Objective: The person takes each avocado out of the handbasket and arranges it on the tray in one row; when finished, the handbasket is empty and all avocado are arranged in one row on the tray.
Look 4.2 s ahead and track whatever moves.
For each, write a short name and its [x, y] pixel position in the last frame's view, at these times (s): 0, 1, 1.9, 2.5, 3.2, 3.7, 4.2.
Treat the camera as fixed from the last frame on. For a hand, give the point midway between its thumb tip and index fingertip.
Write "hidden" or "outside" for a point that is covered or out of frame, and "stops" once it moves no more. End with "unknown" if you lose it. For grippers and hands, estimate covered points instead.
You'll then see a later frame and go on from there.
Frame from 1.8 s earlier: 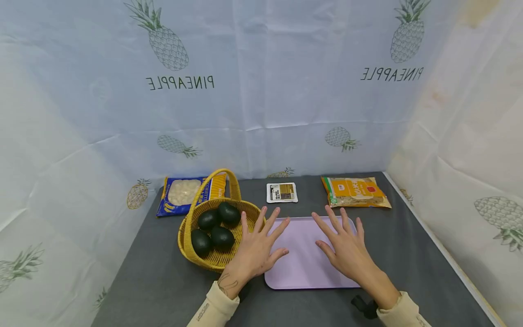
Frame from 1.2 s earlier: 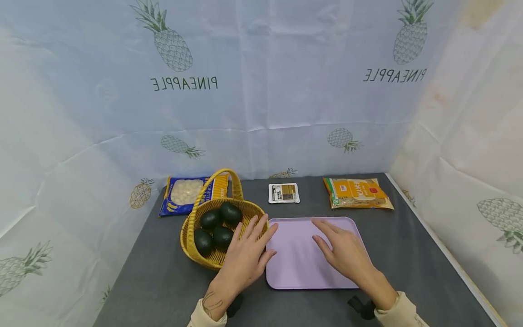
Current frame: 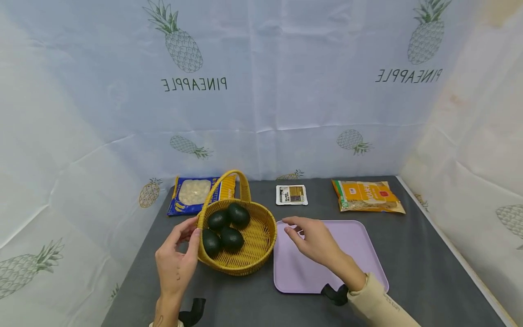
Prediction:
right hand: [283, 228] [239, 231] [226, 233] [221, 238] [219, 237] [219, 239] [222, 243]

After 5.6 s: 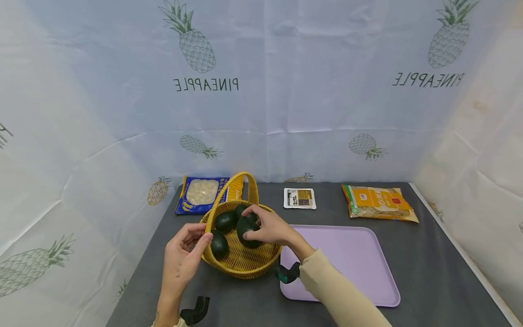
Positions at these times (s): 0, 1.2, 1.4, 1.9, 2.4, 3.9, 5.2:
dark green avocado: [249, 232] [289, 223] [295, 225] [303, 238] [300, 250] [293, 254] [294, 253]
right hand: [242, 229] [285, 217] [292, 219] [300, 232] [296, 245] [291, 249] [296, 235]

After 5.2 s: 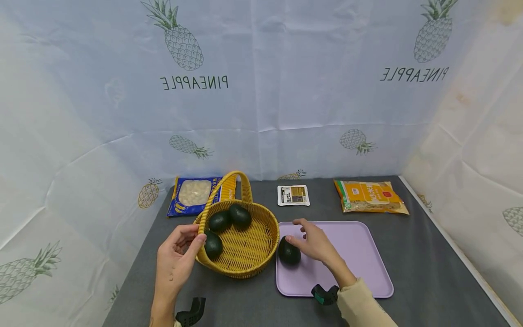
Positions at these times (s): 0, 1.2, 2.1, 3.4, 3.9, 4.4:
right hand: [290, 233] [252, 208] [242, 211] [231, 215] [231, 217] [232, 221]

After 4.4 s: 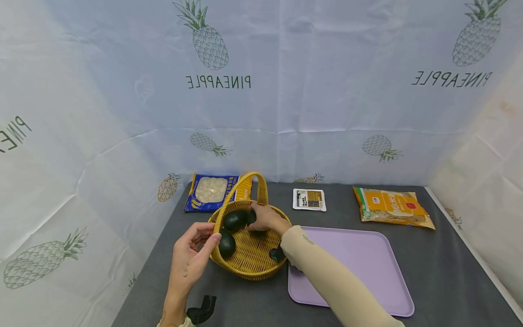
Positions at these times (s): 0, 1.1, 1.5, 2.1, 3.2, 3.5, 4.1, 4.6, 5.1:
dark green avocado: [255, 219] [260, 223] [267, 222] [291, 224] [329, 246] [331, 251] [330, 259] stops
right hand: [247, 221] [252, 220] [261, 216] [285, 218] [326, 239] [328, 245] [322, 254] stops

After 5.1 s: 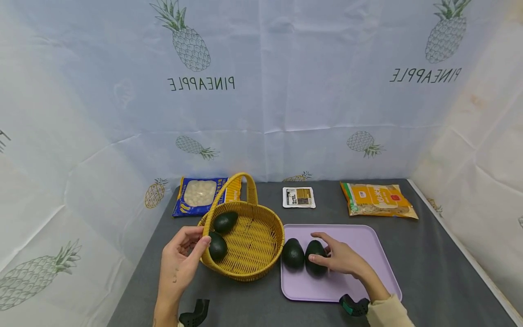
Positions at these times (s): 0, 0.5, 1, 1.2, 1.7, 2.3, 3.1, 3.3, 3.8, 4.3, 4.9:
right hand: [311, 250] [311, 240] [296, 228] [288, 225] [262, 222] [235, 223] [218, 233] [214, 234] [207, 240] [206, 246] [203, 247]

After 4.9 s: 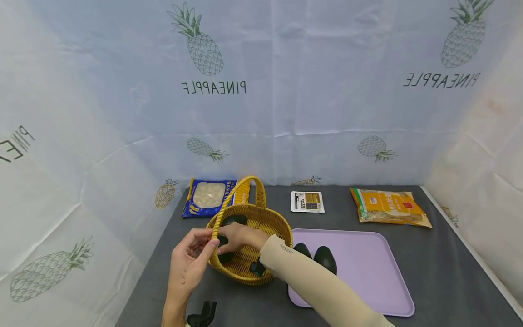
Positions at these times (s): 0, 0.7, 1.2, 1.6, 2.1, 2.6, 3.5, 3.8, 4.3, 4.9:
dark green avocado: [226, 249] [225, 249] [225, 248] [228, 250] [233, 246] [237, 241] [251, 233] [258, 230] [273, 227] [305, 230]
right hand: [212, 248] [212, 248] [212, 249] [215, 250] [221, 249] [227, 241] [243, 229] [251, 225] [267, 222] [302, 224]

